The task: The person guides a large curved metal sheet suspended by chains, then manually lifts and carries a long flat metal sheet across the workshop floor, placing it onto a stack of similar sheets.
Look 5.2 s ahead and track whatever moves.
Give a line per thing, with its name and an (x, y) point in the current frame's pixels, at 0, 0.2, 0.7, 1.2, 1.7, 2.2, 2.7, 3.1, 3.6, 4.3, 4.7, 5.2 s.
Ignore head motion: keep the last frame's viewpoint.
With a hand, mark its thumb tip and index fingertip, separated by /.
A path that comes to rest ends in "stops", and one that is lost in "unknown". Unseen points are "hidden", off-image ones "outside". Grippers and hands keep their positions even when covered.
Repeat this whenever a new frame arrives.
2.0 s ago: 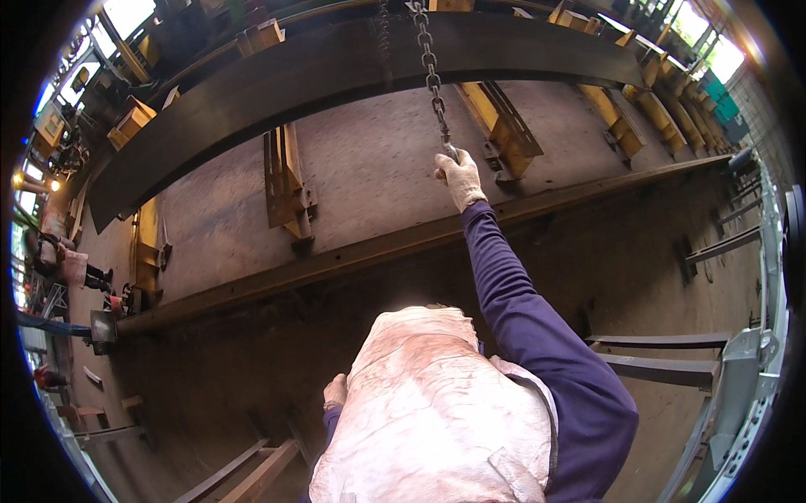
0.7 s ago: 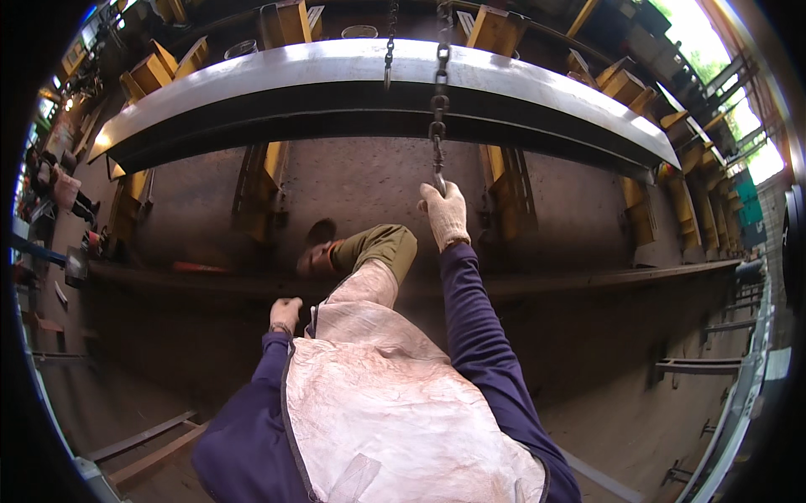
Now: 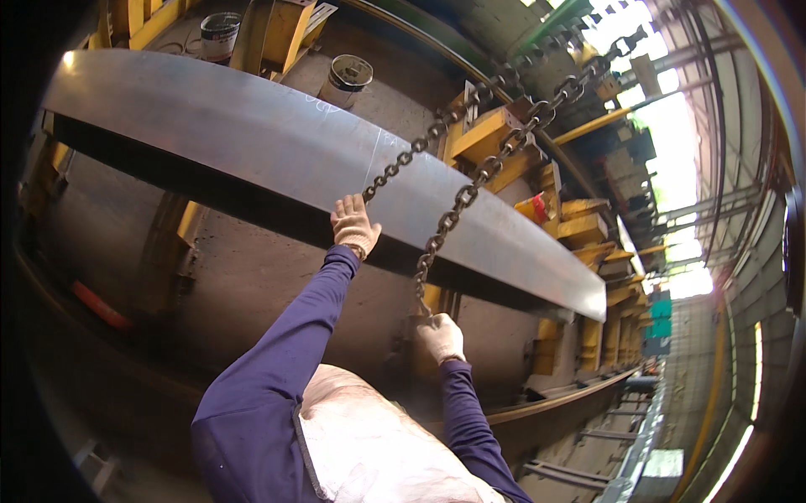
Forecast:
steel lifting chain with hook: (485, 170) (471, 137) (523, 135) (473, 56) (468, 72) (471, 85) (471, 86) (463, 78) (457, 75) (464, 82) (472, 85) (470, 78)
steel lifting chain with hook: (453, 116) (462, 133) (475, 163) (467, 143) (450, 131) (450, 135) (456, 144) (453, 144) (446, 136) (444, 136) (452, 133) (461, 123)
left hand: (375, 225)/(355, 194) (373, 213)/(356, 190) (366, 209)/(346, 190) (369, 214)/(351, 193) (371, 212)/(355, 194) (371, 209)/(355, 195) stops
right hand: (423, 323)/(432, 321) (442, 280)/(451, 275) (424, 141)/(424, 141) (395, 123)/(392, 120) (382, 132)/(386, 129) (384, 136)/(386, 133) (381, 136)/(383, 133) stops

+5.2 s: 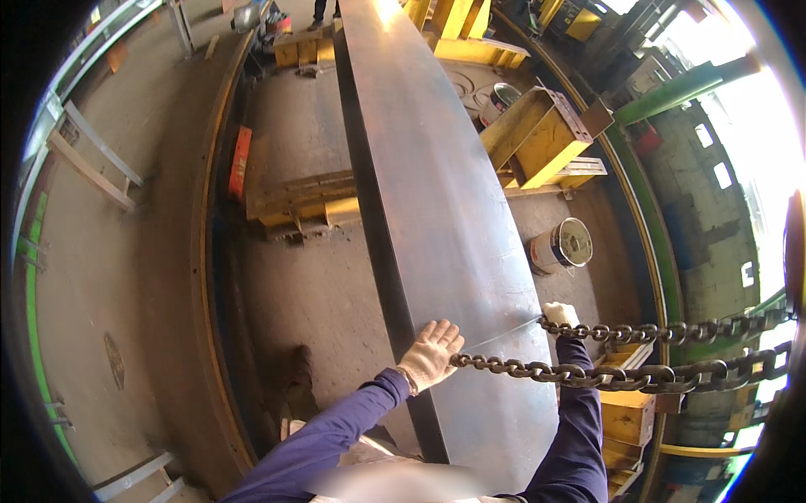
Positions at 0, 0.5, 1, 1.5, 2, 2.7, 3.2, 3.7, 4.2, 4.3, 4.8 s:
long steel I-beam: (466, 283) (466, 283) (466, 283) (466, 283) (466, 283) outside outside outside outside outside outside
steel lifting chain with hook: (661, 332) (669, 311) (627, 316) (656, 359) (656, 359) hidden hidden hidden hidden hidden hidden
steel lifting chain with hook: (611, 377) (624, 376) (576, 337) (589, 318) (582, 265) hidden hidden hidden hidden hidden hidden
left hand: (457, 362)/(460, 336) (453, 363)/(459, 335) (451, 355)/(459, 331) (459, 344)/(457, 324) (482, 388)/(483, 348) outside outside unknown
right hand: (544, 312)/(548, 312) (554, 311)/(556, 310) (547, 337)/(554, 328) outside (193, 468)/(191, 463) outside outside outside unknown

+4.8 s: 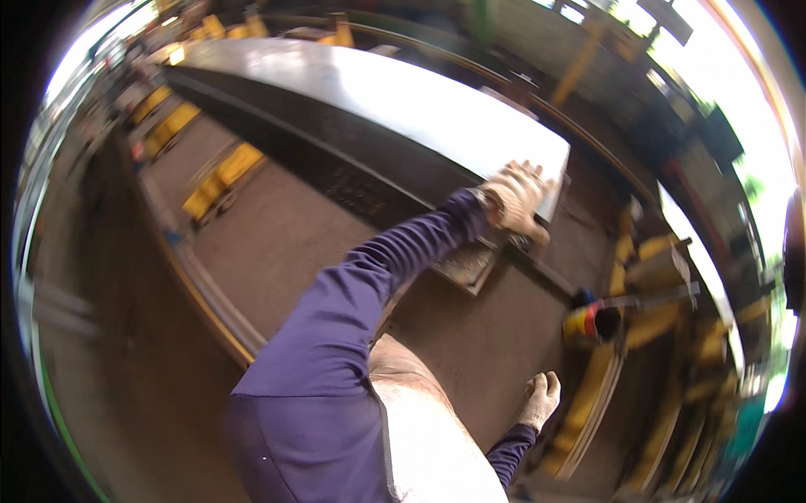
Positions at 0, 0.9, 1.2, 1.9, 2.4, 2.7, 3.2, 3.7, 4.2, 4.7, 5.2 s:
long steel I-beam: (365, 113) (418, 120) (401, 112) (392, 98) (361, 84) (351, 87) (336, 88) (348, 83) (335, 98) (356, 97) (345, 86)
left hand: (545, 235)/(553, 179) (516, 192)/(484, 181) (489, 225)/(478, 202) (508, 210)/(480, 211) (490, 209)/(469, 214) (480, 217)/(456, 230) (479, 213)/(462, 214) (484, 222)/(463, 227) (491, 215)/(470, 219) (526, 206)/(504, 210) (512, 210)/(496, 213)
right hand: (540, 377)/(548, 374) (553, 197)/(551, 186) (540, 168)/(532, 166) (493, 160)/(483, 155) (461, 169)/(456, 164) (467, 184)/(462, 178) (462, 181)/(458, 176) (471, 181)/(467, 177) (479, 182)/(475, 170) (483, 167)/(479, 156) (475, 158)/(475, 149)

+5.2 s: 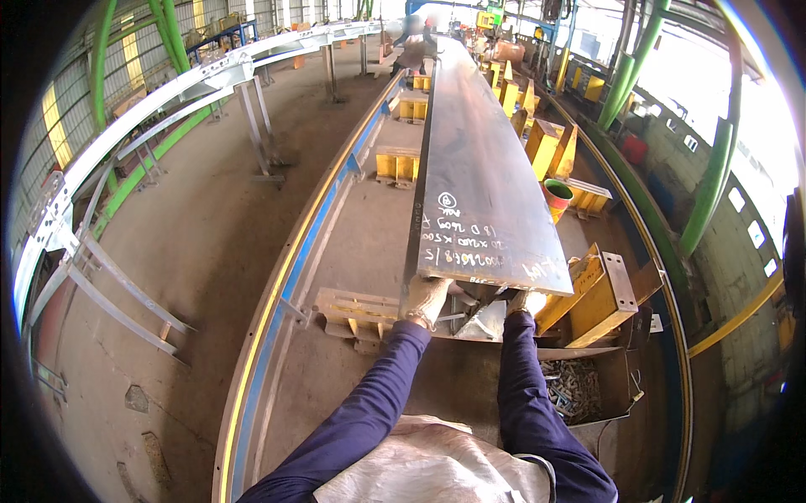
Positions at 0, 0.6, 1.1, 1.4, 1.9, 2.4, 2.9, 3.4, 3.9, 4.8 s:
long steel I-beam: (472, 148) (444, 147) (467, 150) (467, 156) (461, 176) (487, 186) (488, 196) (485, 178) (479, 166) (474, 162)
left hand: (452, 271)/(447, 269) (440, 277)/(430, 274) (428, 281)/(427, 277) (446, 282)/(442, 282) (451, 268)/(441, 264) (440, 265)/(424, 253) (419, 262)/(403, 252) (405, 257)/(394, 252) (398, 253)/(392, 249) (397, 249)/(390, 245)
right hand: (526, 276)/(539, 275) (506, 280)/(515, 276) (499, 287)/(506, 282) (516, 276)/(520, 273) (513, 268)/(508, 266) (542, 299)/(537, 297) (548, 249)/(547, 246) (527, 247)/(532, 241) (523, 250)/(529, 243) (516, 246)/(519, 242)

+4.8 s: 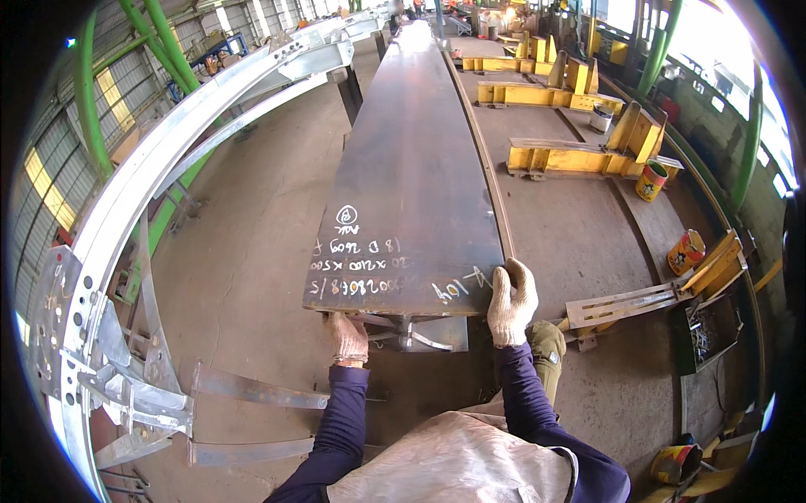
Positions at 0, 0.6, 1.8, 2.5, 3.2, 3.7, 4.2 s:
long steel I-beam: (409, 163) (420, 159) (403, 158) (396, 161) (398, 200) (405, 221) (407, 205)
left hand: (334, 296)/(334, 290) (336, 301)/(335, 294) (354, 303)/(356, 296) (354, 325)/(349, 307) (345, 254)/(334, 261) (339, 247)/(310, 244) (338, 248)/(314, 250)
right hand: (500, 270)/(511, 261) (505, 272)/(520, 260) (511, 268)/(523, 265) (508, 262)/(535, 258) (509, 245)/(524, 250) (514, 239)/(527, 237) (506, 235)/(517, 228)

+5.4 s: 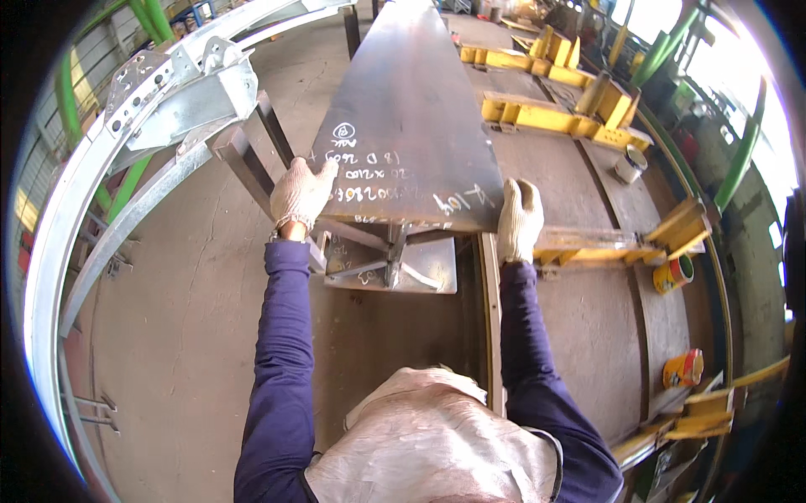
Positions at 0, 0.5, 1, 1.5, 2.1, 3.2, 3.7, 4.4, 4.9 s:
long steel I-beam: (405, 113) (401, 85) (394, 87) (392, 83) (397, 82) (389, 98) (365, 96) (354, 77) (361, 82)
left hand: (332, 161)/(305, 169) (333, 154)/(311, 161) (331, 168)/(307, 172) (333, 157)/(313, 167) (342, 123)/(317, 134) (332, 107)/(318, 123) (326, 107)/(310, 123) (323, 114)/(306, 128) (324, 127)/(310, 136)
right hand: (511, 177)/(517, 177) (485, 165)/(492, 163) (488, 164)/(490, 166) (473, 158)/(482, 167) (472, 130)/(481, 145) (441, 96)/(457, 100) (444, 87)/(452, 94) (428, 112)/(424, 117) (415, 121)/(414, 131)

